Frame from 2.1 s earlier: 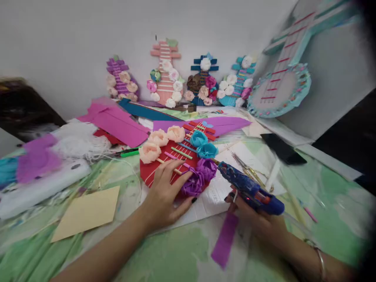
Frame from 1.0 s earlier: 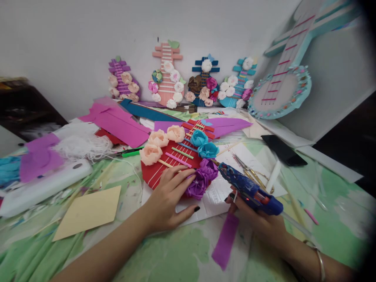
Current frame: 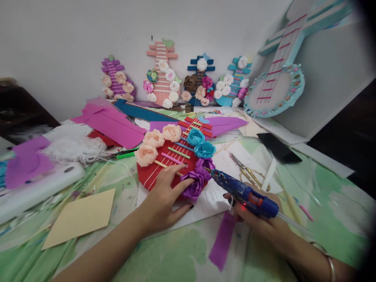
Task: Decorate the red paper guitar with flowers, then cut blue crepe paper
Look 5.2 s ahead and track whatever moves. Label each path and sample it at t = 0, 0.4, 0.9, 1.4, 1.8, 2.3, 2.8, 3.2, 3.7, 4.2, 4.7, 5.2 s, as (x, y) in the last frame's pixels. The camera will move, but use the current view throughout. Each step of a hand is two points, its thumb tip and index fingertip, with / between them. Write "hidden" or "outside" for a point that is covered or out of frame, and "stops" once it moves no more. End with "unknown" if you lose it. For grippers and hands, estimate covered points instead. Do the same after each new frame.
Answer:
blue hot glue gun: (244, 194) (242, 207) (238, 207) (236, 207) (236, 207) (245, 203) (255, 198) (243, 186) (237, 181) stops
left hand: (188, 200)/(195, 181) (185, 193)/(196, 182) stops
right hand: (235, 201)/(240, 210) (236, 214)/(246, 221) (234, 215)/(247, 223) (235, 215)/(244, 224) (235, 215)/(243, 224) (239, 211)/(245, 218) (238, 207)/(237, 210) (232, 197)/(219, 190) (229, 195)/(215, 180) (230, 195)/(222, 197) (229, 193)/(224, 196) (228, 195)/(221, 193)

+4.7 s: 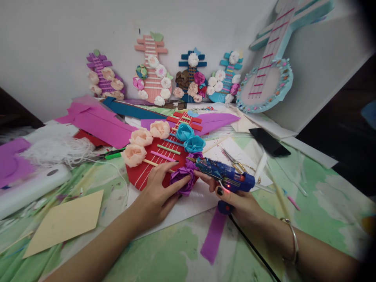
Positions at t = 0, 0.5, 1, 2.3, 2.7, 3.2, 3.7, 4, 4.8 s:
blue hot glue gun: (225, 175) (225, 175) (225, 174) (221, 174) (231, 171) (236, 192) (230, 196) stops
right hand: (217, 188)/(213, 191) (217, 190)/(211, 188) (217, 187)/(212, 186) (216, 189)/(208, 188) (222, 184)/(216, 185) (227, 203)/(242, 206) (221, 206)/(236, 211) stops

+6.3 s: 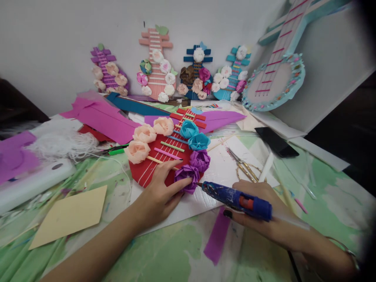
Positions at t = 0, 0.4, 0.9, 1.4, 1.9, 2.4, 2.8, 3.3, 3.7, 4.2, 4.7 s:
blue hot glue gun: (236, 200) (237, 201) (240, 203) (252, 192) (240, 192) (235, 190) (235, 189) (247, 202) (238, 220) (255, 231) (262, 219)
left hand: (179, 188)/(192, 181) (179, 188)/(192, 181) (179, 188)/(192, 182) (179, 188)/(193, 182) (179, 188)/(193, 182) (179, 189)/(194, 184) (179, 188)/(194, 183) (179, 188)/(190, 178) (171, 180)/(180, 168) (181, 181)/(187, 170) (194, 181)/(199, 178)
right hand: (226, 211)/(241, 215) (227, 212)/(241, 216) (229, 215)/(243, 217) (234, 203)/(228, 198) (230, 210)/(214, 180) (230, 208)/(213, 180) (226, 209)/(212, 181) (231, 219)/(234, 214) (228, 230)/(243, 233) (243, 231)/(238, 217) (253, 221)/(257, 225)

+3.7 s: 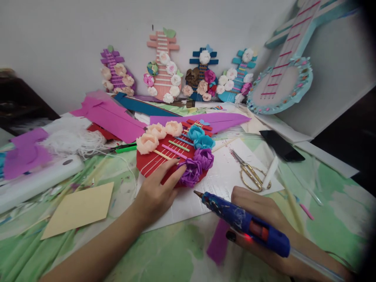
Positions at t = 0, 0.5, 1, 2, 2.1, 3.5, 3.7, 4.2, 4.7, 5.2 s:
red paper guitar with flowers: (175, 152) (178, 154) (182, 152) (184, 153) (184, 153) (182, 152) stops
blue hot glue gun: (243, 222) (257, 238) (270, 227) (267, 221) (268, 222) (280, 232) (281, 238) (297, 186) (307, 213) (316, 219)
left hand: (175, 180)/(184, 168) (186, 181)/(192, 170) (199, 181)/(204, 179) (201, 180)/(201, 182) (201, 179)/(201, 182) (199, 175)/(200, 178) (199, 177)/(200, 179) (196, 188)/(196, 179) (187, 184)/(201, 166) (185, 187)/(206, 174)
right hand: (232, 231)/(247, 234) (248, 232)/(242, 218) (257, 223)/(262, 227) (263, 222)/(260, 218) (264, 222)/(256, 211) (265, 223)/(259, 207) (259, 220)/(264, 221) (286, 197)/(300, 197) (285, 199)/(293, 200) (216, 186)/(223, 193)

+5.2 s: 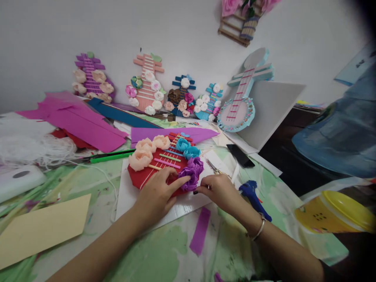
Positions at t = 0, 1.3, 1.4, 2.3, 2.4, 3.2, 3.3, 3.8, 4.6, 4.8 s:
right hand: (196, 189)/(201, 194) (192, 185)/(201, 191) (193, 185)/(201, 192) (193, 188)/(202, 193) (192, 187)/(201, 193) (205, 181)/(203, 185) (205, 179)/(203, 178) (188, 174)/(185, 175) (245, 128)/(248, 126) unknown

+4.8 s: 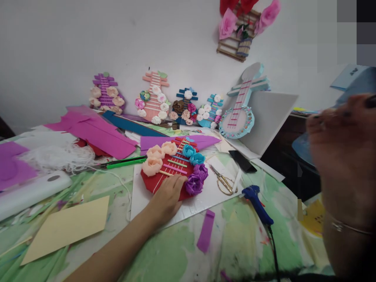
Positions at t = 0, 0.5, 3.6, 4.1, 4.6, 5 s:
red paper guitar with flowers: (174, 168) (174, 167) (165, 140) (171, 142) stops
left hand: (176, 196)/(188, 181) (177, 195)/(187, 181) (149, 173)/(143, 168) (152, 175)/(146, 168) stops

